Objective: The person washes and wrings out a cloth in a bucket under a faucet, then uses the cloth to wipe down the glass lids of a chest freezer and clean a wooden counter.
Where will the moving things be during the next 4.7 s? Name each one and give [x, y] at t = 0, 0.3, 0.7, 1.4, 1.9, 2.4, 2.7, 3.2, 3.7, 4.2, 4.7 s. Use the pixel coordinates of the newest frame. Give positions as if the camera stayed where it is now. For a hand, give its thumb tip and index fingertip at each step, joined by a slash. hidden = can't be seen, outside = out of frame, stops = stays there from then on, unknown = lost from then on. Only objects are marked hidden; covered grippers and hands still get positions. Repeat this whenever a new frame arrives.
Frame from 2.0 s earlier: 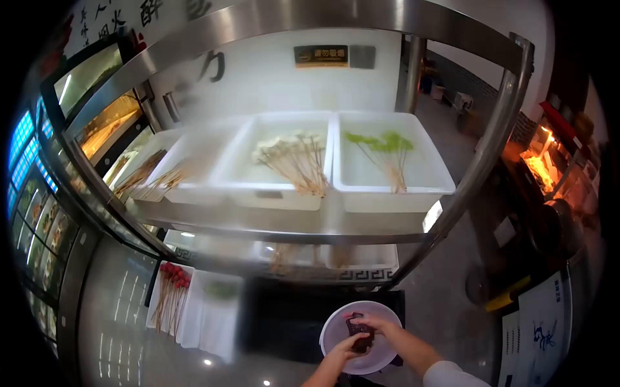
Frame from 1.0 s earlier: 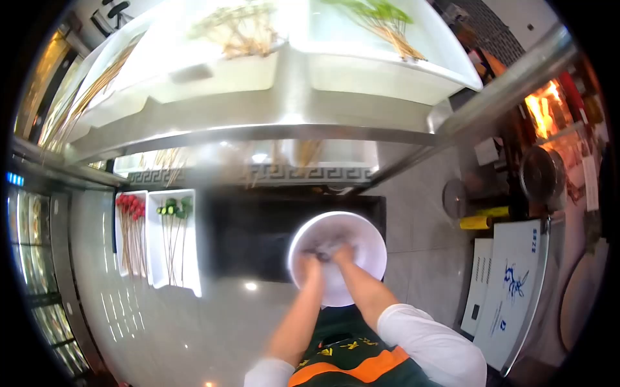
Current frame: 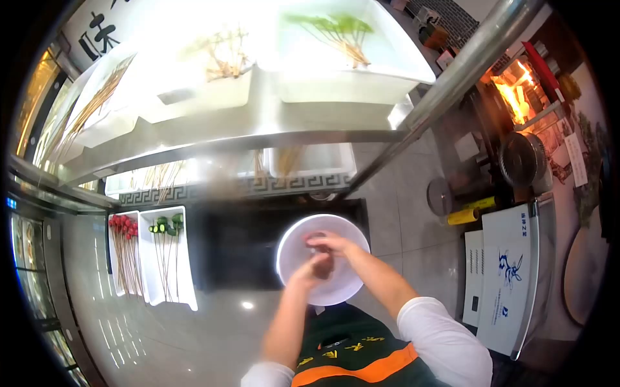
dark brown cloth: [323, 261] [325, 259] [332, 261] [337, 257] [326, 281] [464, 322] [526, 291] [551, 264] [548, 237] [539, 231] [542, 232]
left hand: [325, 255]/[327, 254] [333, 262]/[328, 265] [341, 267]/[335, 268] [338, 282]/[326, 269] [309, 274]/[307, 260] [459, 326]/[460, 318] [531, 285]/[529, 283] [555, 250]/[556, 247] [547, 238]/[549, 231] [541, 221]/[541, 217] [540, 239]/[545, 228]
right hand: [309, 243]/[303, 239] [306, 244]/[308, 242] [316, 247]/[319, 248] [330, 272]/[330, 263] [330, 259]/[318, 256] [469, 318]/[470, 312] [524, 293]/[529, 284] [553, 267]/[551, 265] [558, 252]/[559, 249] [547, 281]/[547, 279] [545, 291]/[546, 289]

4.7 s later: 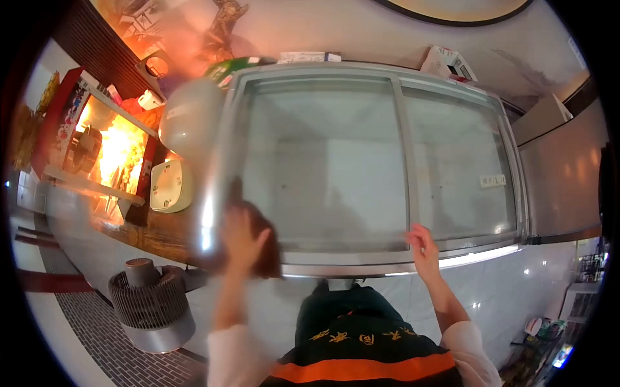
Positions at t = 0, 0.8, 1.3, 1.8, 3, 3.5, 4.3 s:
dark brown cloth: [250, 235] [262, 184] [389, 179] [266, 109] [236, 228] [285, 207] [293, 211]
left hand: [269, 231]/[247, 209] [269, 159]/[255, 145] [402, 193]/[407, 173] [286, 93]/[277, 83] [245, 216]/[235, 199] [303, 208]/[290, 190] [297, 218]/[289, 204]
right hand: [413, 238]/[412, 227] [453, 208]/[453, 197] [460, 191]/[461, 181] [461, 201]/[461, 191] [458, 195]/[455, 187] [483, 217]/[482, 206] [463, 204]/[459, 194]

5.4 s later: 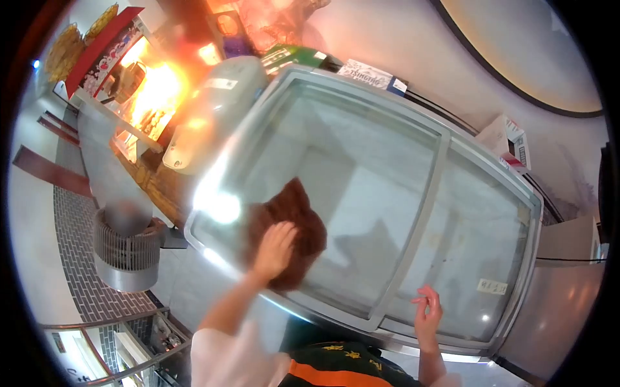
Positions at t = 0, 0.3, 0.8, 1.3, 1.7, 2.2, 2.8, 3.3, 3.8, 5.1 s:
dark brown cloth: [286, 234] [238, 215] [294, 251] [285, 238] [237, 247] [371, 309] [441, 183] [487, 215] [436, 263] [513, 279]
left hand: [285, 241]/[289, 227] [260, 206]/[252, 188] [302, 244]/[301, 226] [279, 242]/[281, 228] [235, 245]/[231, 228] [369, 334]/[377, 312] [443, 177]/[443, 165] [490, 241]/[492, 226] [445, 270]/[447, 250] [512, 290]/[517, 276]
right hand: [424, 299]/[426, 287] [428, 306]/[431, 294] [424, 325]/[428, 314] [415, 319]/[417, 307] [418, 319]/[420, 308] [447, 355]/[453, 345] [465, 348]/[471, 340] [475, 346]/[481, 339] [498, 344]/[504, 338] [498, 347]/[505, 339]

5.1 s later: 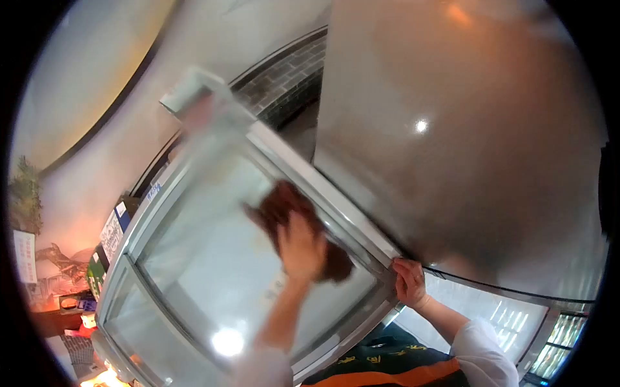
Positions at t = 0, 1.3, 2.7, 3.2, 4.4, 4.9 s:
dark brown cloth: [298, 230] [383, 277] outside [343, 333] [425, 311] outside
left hand: [318, 235]/[303, 216] [397, 307]/[400, 294] outside [348, 327]/[347, 325] [431, 311]/[429, 308] outside
right hand: [403, 276]/[397, 266] [429, 285]/[427, 276] [420, 319]/[412, 321] [449, 310]/[445, 308] [458, 319]/[453, 318] [368, 384]/[358, 380]

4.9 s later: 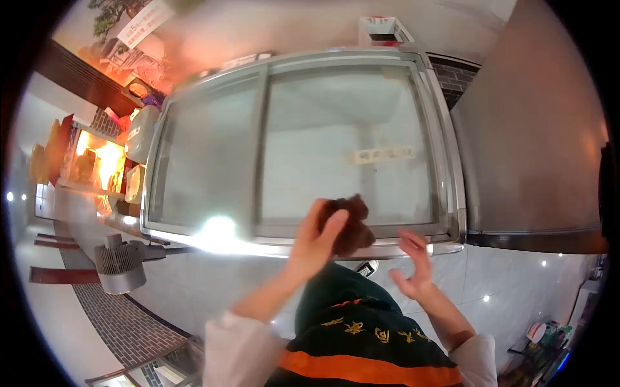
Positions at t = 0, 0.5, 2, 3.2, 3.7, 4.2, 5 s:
dark brown cloth: [347, 225] [218, 147] [333, 236] [427, 185] [381, 167] [285, 77] [252, 127]
left hand: [350, 218]/[353, 213] [169, 237]/[180, 231] [192, 197]/[200, 192] [198, 216]/[200, 211] [208, 189]/[212, 185] [207, 214]/[206, 207] [196, 232]/[193, 225]
right hand: [393, 267]/[400, 243] [213, 158]/[206, 141] [296, 251]/[303, 250] [412, 188]/[419, 173] [368, 178]/[370, 162] [279, 80]/[278, 71] [247, 140]/[243, 130]

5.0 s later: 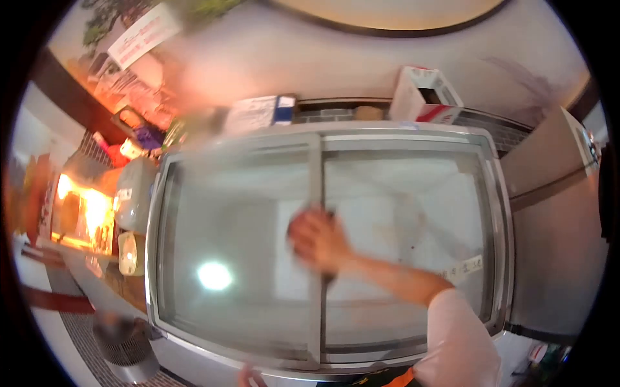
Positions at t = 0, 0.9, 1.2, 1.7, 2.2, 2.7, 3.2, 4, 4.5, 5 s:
dark brown cloth: [313, 240] [224, 181] [180, 290] [156, 187] [146, 238] [187, 334] [163, 249] outside [467, 348] [352, 293]
left hand: [254, 373]/[248, 366] [166, 328]/[161, 322] [145, 315]/[138, 310] [142, 311]/[140, 307] [139, 316]/[136, 309] [125, 335]/[122, 330] [130, 331]/[126, 322] [178, 370]/[165, 355] [229, 351]/[218, 330] [321, 314]/[310, 291]
right hand: [307, 257]/[299, 243] [215, 193]/[218, 183] [181, 297]/[173, 291] [150, 192]/[152, 187] [141, 240]/[141, 235] [189, 348]/[185, 344] [156, 256]/[159, 247] [429, 381]/[430, 374] [458, 361]/[460, 348] [344, 316]/[345, 299]

